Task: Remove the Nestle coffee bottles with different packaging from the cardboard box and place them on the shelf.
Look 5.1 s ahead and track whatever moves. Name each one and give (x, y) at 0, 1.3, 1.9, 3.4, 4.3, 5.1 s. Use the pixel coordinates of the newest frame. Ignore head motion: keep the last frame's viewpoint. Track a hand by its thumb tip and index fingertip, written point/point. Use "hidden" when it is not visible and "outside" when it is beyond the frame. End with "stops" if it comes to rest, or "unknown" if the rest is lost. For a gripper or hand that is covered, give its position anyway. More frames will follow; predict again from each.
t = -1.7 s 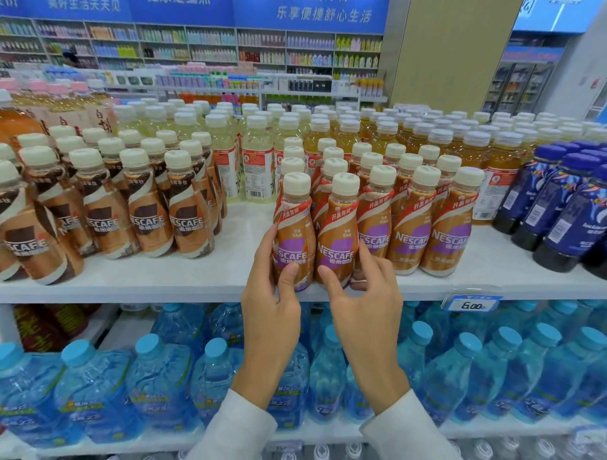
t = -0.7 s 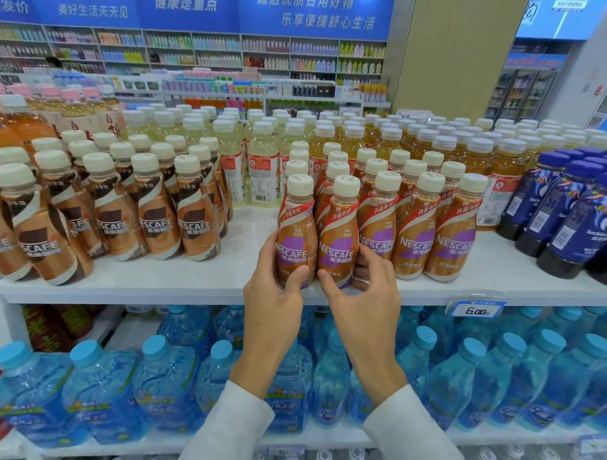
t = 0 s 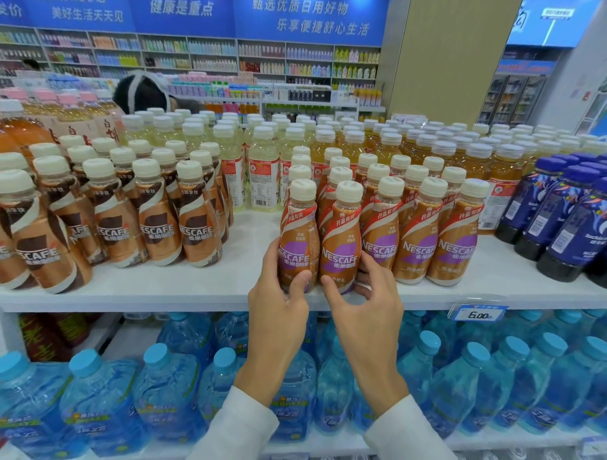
left hand: (305, 270)/(283, 238) outside unknown
right hand: (325, 277)/(359, 250) outside unknown

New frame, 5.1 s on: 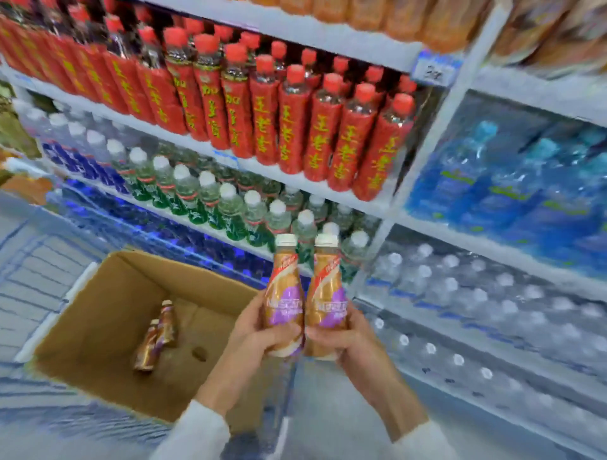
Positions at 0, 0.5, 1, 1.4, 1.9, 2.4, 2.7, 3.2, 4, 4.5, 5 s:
Nescafe coffee bottle with purple label: (284, 299) (604, 356) outside outside outside outside outside outside outside outside outside
Nescafe coffee bottle with purple label: (326, 300) outside outside outside outside outside outside outside outside outside outside
left hand: (301, 335)/(294, 301) outside/(585, 346) outside outside outside outside outside outside outside outside outside
right hand: (301, 344)/(304, 308) outside outside outside outside outside outside outside outside outside outside

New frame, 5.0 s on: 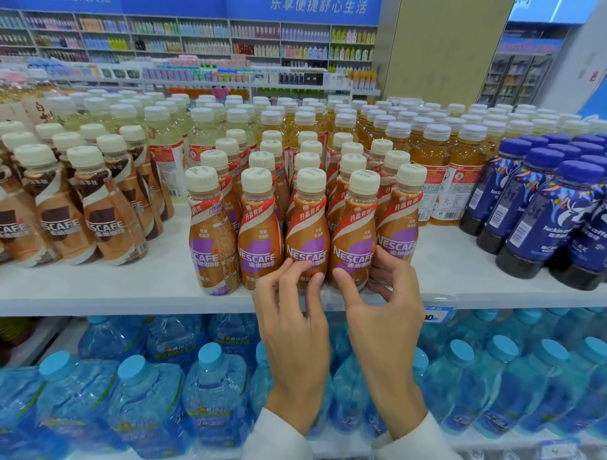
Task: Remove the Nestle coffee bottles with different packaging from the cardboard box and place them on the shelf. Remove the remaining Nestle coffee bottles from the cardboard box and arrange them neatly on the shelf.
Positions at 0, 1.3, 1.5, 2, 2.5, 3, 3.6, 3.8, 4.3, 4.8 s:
left hand: (317, 279)/(304, 263) (318, 283)/(307, 272) (314, 298)/(304, 280) outside unknown
right hand: (337, 271)/(375, 247) (338, 283)/(374, 253) (342, 287)/(373, 255) outside unknown

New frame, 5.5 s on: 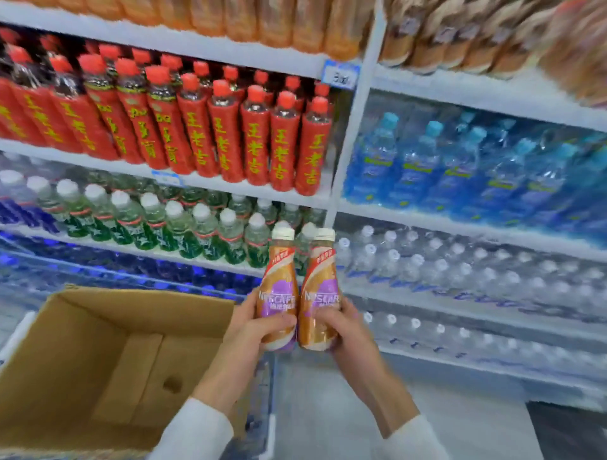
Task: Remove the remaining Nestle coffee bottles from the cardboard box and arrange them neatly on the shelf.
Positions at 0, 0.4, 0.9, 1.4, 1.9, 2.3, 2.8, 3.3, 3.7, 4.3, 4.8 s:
Nescafe coffee bottle with purple label: (278, 291) (527, 302) outside outside outside outside outside outside outside outside outside
Nescafe coffee bottle with purple label: (320, 291) (579, 316) outside outside outside outside outside outside outside outside outside
left hand: (306, 329)/(299, 296) (584, 357)/(523, 296) outside outside outside outside outside outside outside outside outside
right hand: (318, 321)/(313, 297) (596, 360)/(543, 311) outside outside outside outside outside outside outside outside outside

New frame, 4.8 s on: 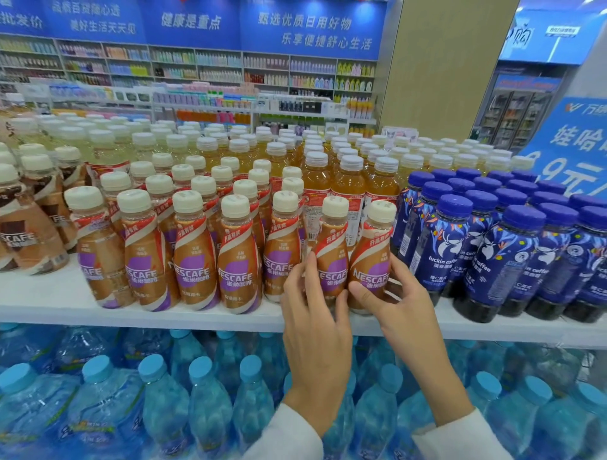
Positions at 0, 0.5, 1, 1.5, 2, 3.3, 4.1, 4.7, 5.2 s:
Nescafe coffee bottle with purple label: (240, 256) (240, 256) (240, 256) (240, 256) (240, 256) (240, 256) (240, 256) (244, 256) (261, 258)
Nescafe coffee bottle with purple label: (329, 251) (330, 233) (333, 220) (329, 211) (329, 211) (323, 216) stops
Nescafe coffee bottle with purple label: (371, 259) (368, 238) (368, 225) (365, 217) (363, 218) (355, 207) stops
Nescafe coffee bottle with purple label: (284, 248) (284, 248) (284, 248) (284, 248) (284, 248) (284, 248) (338, 253) (346, 238) (339, 235)
left hand: (345, 292)/(311, 255) (356, 288)/(313, 244) (355, 265)/(316, 229) (346, 246)/(315, 212) (346, 252)/(317, 213) (318, 313)/(303, 271) (249, 294)/(216, 259) (267, 290)/(219, 262) (285, 290)/(240, 259)
right hand: (349, 285)/(368, 250) (348, 270)/(370, 244) (349, 252)/(372, 233) (347, 245)/(370, 226) (347, 244)/(370, 223) (303, 266)/(309, 251) (326, 267)/(345, 245) (335, 253)/(366, 228) (330, 253)/(359, 228)

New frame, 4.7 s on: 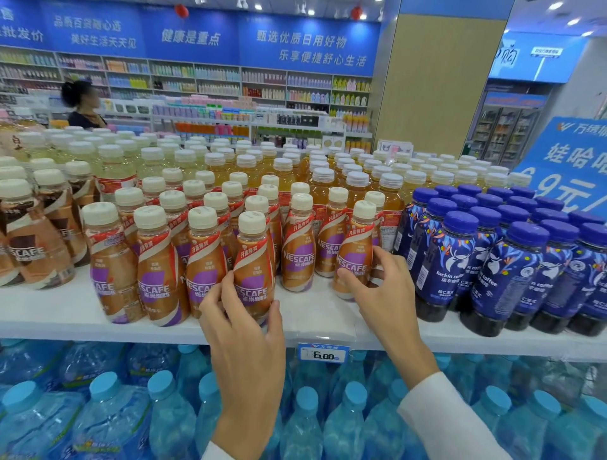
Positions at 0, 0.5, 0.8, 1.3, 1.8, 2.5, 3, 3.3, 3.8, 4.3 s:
Nescafe coffee bottle with purple label: (254, 270) (270, 272) (289, 266) (291, 263) (287, 263) (300, 265) stops
left hand: (278, 305)/(231, 277) (295, 305)/(252, 274) (308, 296)/(270, 265) (309, 295)/(269, 268) (302, 295)/(265, 267) (318, 296)/(281, 266) (318, 295)/(280, 266) (318, 294)/(280, 266) (316, 291)/(279, 264) (314, 290)/(278, 262)
right hand: (343, 268)/(372, 243) (338, 267)/(366, 242) (338, 270)/(367, 243) (336, 275)/(364, 246) (336, 276)/(364, 248) (337, 278)/(362, 250) stops

